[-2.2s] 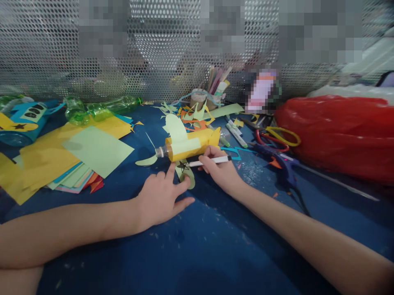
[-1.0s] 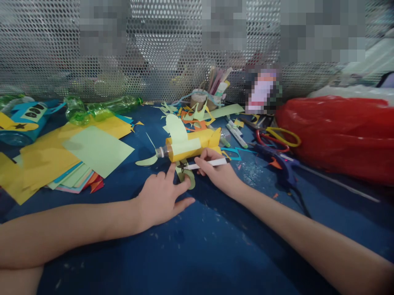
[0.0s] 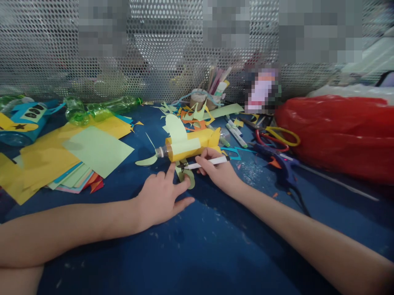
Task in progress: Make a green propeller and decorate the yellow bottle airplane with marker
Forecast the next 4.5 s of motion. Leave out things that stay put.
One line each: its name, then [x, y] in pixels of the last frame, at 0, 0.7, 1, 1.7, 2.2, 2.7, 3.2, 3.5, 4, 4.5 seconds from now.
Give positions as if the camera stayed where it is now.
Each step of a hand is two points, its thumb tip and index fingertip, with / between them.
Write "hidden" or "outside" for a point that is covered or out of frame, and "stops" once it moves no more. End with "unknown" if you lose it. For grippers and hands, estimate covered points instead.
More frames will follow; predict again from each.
white marker pen: [207, 163] [208, 164] [208, 163] [207, 164] [216, 162] [210, 162] stops

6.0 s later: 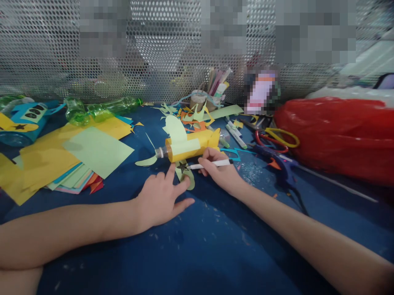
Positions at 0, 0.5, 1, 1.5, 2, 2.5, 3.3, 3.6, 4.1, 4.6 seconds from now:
white marker pen: [211, 165] [210, 166] [210, 165] [211, 165] [211, 165] [211, 165] [210, 164] [212, 164] [228, 162] [252, 143]
right hand: [197, 159]/[206, 164] [196, 160]/[205, 165] [197, 159]/[205, 164] [197, 160]/[207, 164] [197, 160]/[206, 164] [198, 160]/[207, 164] [197, 159]/[206, 164] [199, 159]/[209, 164] [220, 149]/[223, 156] [243, 129]/[243, 130]

